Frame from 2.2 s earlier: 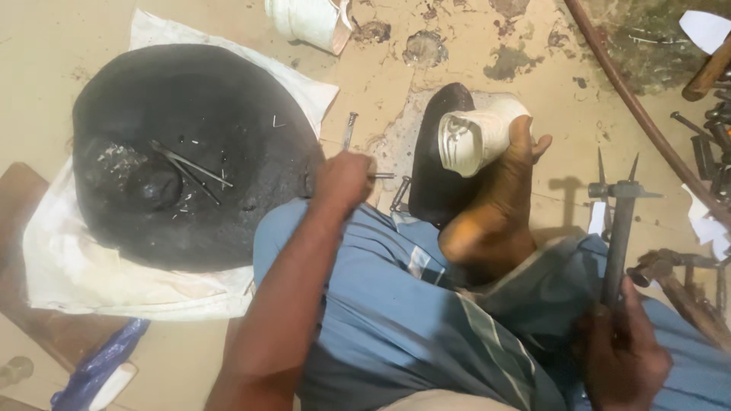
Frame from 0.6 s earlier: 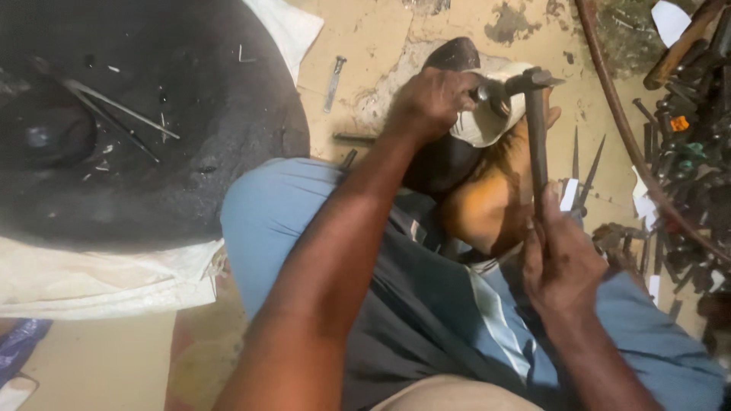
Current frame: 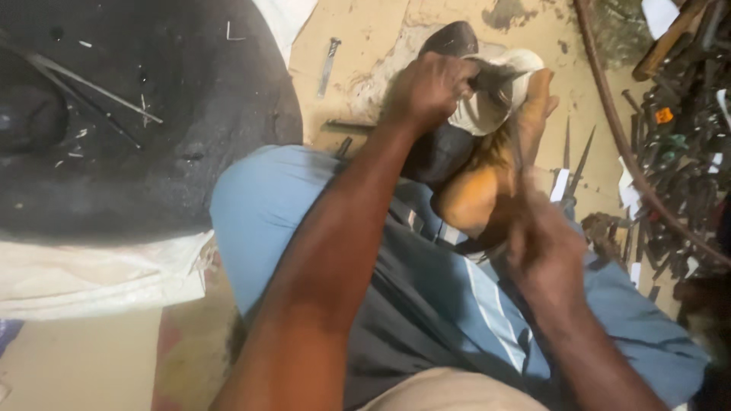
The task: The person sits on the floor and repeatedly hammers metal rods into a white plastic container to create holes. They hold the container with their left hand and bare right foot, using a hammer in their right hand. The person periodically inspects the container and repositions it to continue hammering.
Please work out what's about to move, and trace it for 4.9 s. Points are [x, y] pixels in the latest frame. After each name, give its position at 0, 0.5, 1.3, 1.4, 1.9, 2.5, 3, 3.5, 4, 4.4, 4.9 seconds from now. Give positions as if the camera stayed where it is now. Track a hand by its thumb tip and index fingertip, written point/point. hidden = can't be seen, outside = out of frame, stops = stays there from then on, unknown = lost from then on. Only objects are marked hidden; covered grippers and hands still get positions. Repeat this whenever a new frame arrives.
metal hammer: [514, 143] [506, 127] [527, 138] [518, 125] [514, 125] [604, 129] [608, 187] [595, 197] [591, 191] [585, 152] [556, 132]
round-headed metal punch: [469, 80] [464, 86] [458, 116] [472, 82] [462, 85] [474, 75] [380, 50] [344, 64] [307, 78] stops
hex-headed steel bolt punch: [328, 66] [328, 66] [328, 66] [328, 66] [328, 66] [328, 66] [376, 73] [427, 81] [480, 89] stops
left hand: [462, 91]/[470, 81] [463, 95]/[467, 81] [467, 97]/[466, 87] [464, 109]/[463, 92] [458, 107]/[457, 96] [458, 87]/[460, 76] [374, 64]/[372, 55] [343, 54]/[337, 55] [472, 103]/[476, 92] [471, 97]/[471, 85] [471, 98]/[472, 86]
right hand: [526, 223]/[539, 178] [520, 223]/[535, 180] [530, 208]/[547, 167] [526, 209]/[540, 168] [526, 204]/[544, 159] [554, 215]/[602, 179] [578, 254]/[610, 220] [562, 256]/[592, 227] [566, 252]/[590, 221] [585, 238]/[613, 202] [561, 211]/[581, 171]

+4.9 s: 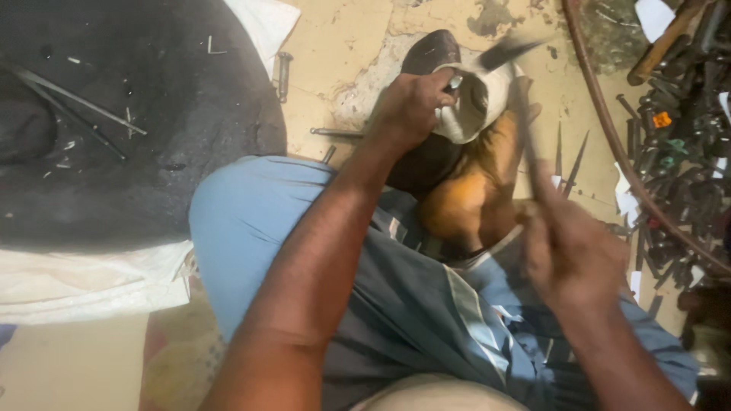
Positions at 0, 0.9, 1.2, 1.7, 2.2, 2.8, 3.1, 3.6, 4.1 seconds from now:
metal hammer: [525, 126] [539, 102] [561, 84] [510, 117] [479, 121] [551, 87] [537, 114] [625, 98] [574, 87]
hex-headed steel bolt punch: [452, 85] [443, 87] [441, 89] [434, 99] [432, 106] [440, 76] [443, 80] [457, 76] [451, 83]
left hand: [450, 94]/[451, 83] [436, 90]/[446, 85] [437, 98]/[443, 96] [434, 99]/[443, 99] [432, 110]/[451, 97] [442, 92]/[447, 92] [441, 92]/[454, 76] [444, 109]/[452, 89] [450, 99]/[447, 91]
right hand: [535, 206]/[550, 164] [528, 201]/[526, 171] [524, 212]/[519, 167] [516, 195]/[513, 169] [530, 182]/[522, 145] [552, 177]/[565, 136] [547, 203]/[563, 166] [561, 203]/[563, 192] [563, 193]/[573, 155]

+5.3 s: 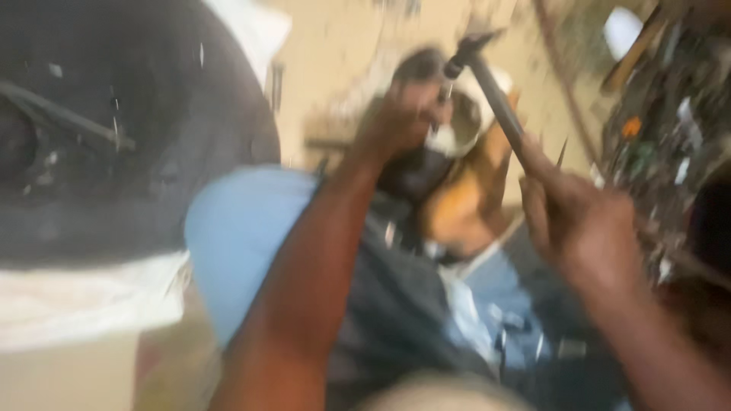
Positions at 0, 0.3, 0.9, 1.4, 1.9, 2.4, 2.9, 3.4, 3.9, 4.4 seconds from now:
metal hammer: [503, 112] [503, 243] [447, 302] [471, 303] stops
white ridged hollow container: [468, 112] [468, 112] [489, 93] [586, 287] outside outside outside outside outside outside
hex-headed steel bolt punch: [443, 94] [366, 71] [357, 103] [350, 128] stops
left hand: [444, 107]/[436, 104] [374, 87]/[373, 76] [447, 127]/[501, 76] [512, 321]/[558, 265] outside/[647, 370] outside outside outside/[663, 408] outside/[651, 405] outside
right hand: [521, 183]/[521, 132] [519, 290]/[505, 251] [456, 345]/[448, 299] [598, 391]/[637, 299] outside outside/[724, 315] outside/[692, 287] outside/[694, 326] outside/[694, 381] [651, 407]/[642, 330]

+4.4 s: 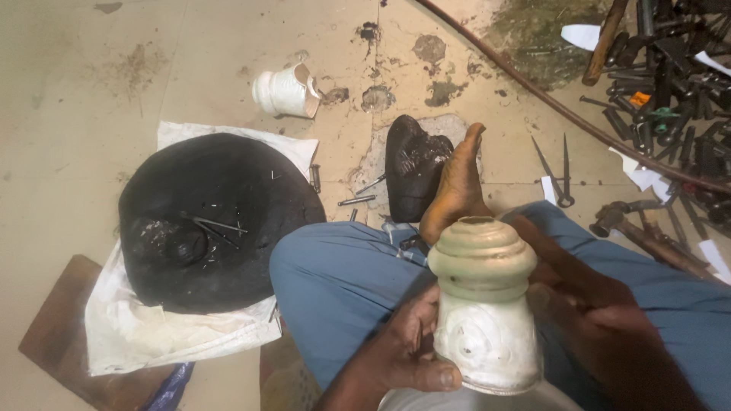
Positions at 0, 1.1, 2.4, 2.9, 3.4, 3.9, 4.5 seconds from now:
metal hammer: [411, 243] [411, 243] [411, 243] [411, 243] [411, 243] [432, 275] [454, 294]
white ridged hollow container: [485, 304] [483, 157] [416, 140] [413, 142] [415, 142] [420, 138] [420, 138]
hex-headed steel bolt punch: [370, 185] [370, 185] [370, 185] [370, 185] hidden hidden [368, 151]
left hand: [452, 375]/[482, 280] [422, 191]/[421, 187] [389, 158]/[386, 148] [392, 161]/[391, 154] [345, 153]/[348, 145] [358, 184]/[361, 180] [369, 151]/[368, 148]
right hand: [533, 286]/[517, 234] [439, 176]/[448, 108] [425, 162]/[395, 111] [422, 165]/[390, 119] [420, 173]/[398, 110] [471, 321]/[472, 290] [511, 329]/[513, 312]

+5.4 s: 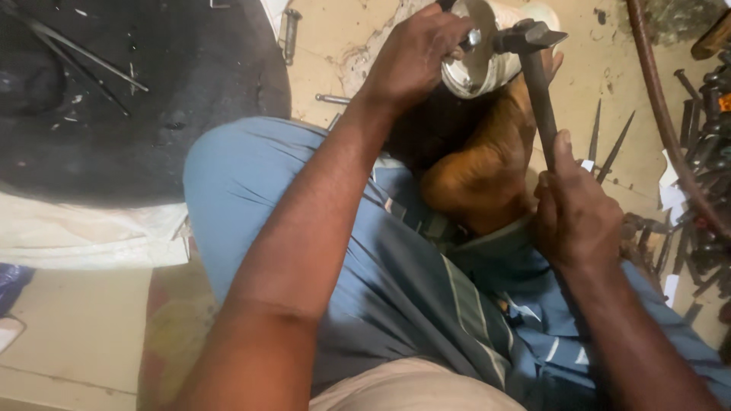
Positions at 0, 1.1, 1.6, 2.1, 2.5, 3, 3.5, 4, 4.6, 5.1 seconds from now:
metal hammer: [540, 105] [568, 97] [580, 92] [582, 91] [512, 104] [590, 106] [608, 113] [540, 98] [575, 83] [566, 85]
hex-headed steel bolt punch: [469, 40] [471, 35] [477, 32] [481, 33] [468, 58] [472, 37] [471, 45] [475, 54] [476, 40] [481, 48]
left hand: [456, 31]/[472, 26] [449, 36]/[463, 30] [452, 25]/[455, 19] [462, 39]/[460, 26] [456, 46]/[466, 39] [459, 45]/[467, 30] [464, 52]/[466, 31] [465, 48]/[468, 41] [473, 58]/[465, 54] [467, 60]/[466, 49]
right hand: [544, 182]/[562, 136] [547, 185]/[577, 136] [552, 179]/[580, 128] [548, 179]/[565, 132] [547, 179]/[560, 130] [570, 172]/[624, 121] [577, 168]/[612, 120] [555, 175]/[568, 133] stops

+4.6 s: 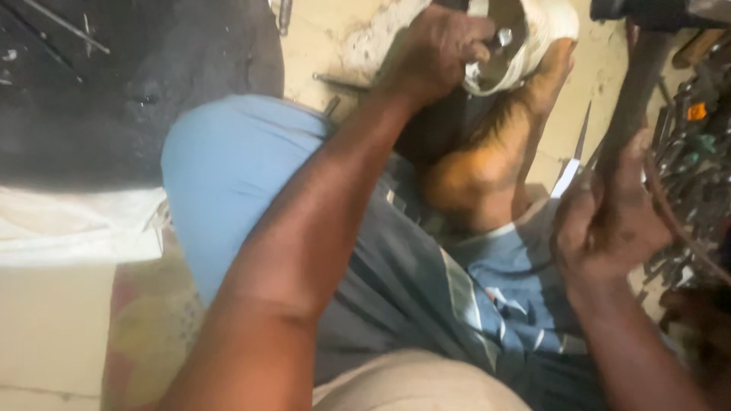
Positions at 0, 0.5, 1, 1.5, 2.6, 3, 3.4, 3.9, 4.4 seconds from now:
metal hammer: [632, 100] [609, 100] [596, 99] [625, 124] [548, 118] [590, 114] [636, 135] [563, 111] [527, 114]
hex-headed steel bolt punch: [499, 39] [502, 47] [504, 49] [498, 62] [489, 46] [494, 63] [477, 8] [497, 45] [487, 52]
left hand: [493, 58]/[482, 52] [483, 58]/[484, 47] [493, 63]/[480, 60] [484, 64]/[481, 61] [474, 62]/[475, 61] [481, 55]/[480, 51] [486, 23]/[490, 11] [479, 46]/[484, 33] [488, 47]/[490, 38]
right hand: [576, 185]/[598, 146] [575, 185]/[586, 144] [565, 182]/[593, 138] [580, 184]/[630, 149] [551, 188]/[575, 137] [564, 176]/[587, 127] [591, 197]/[649, 165] [555, 184]/[584, 148] [543, 191]/[552, 167]

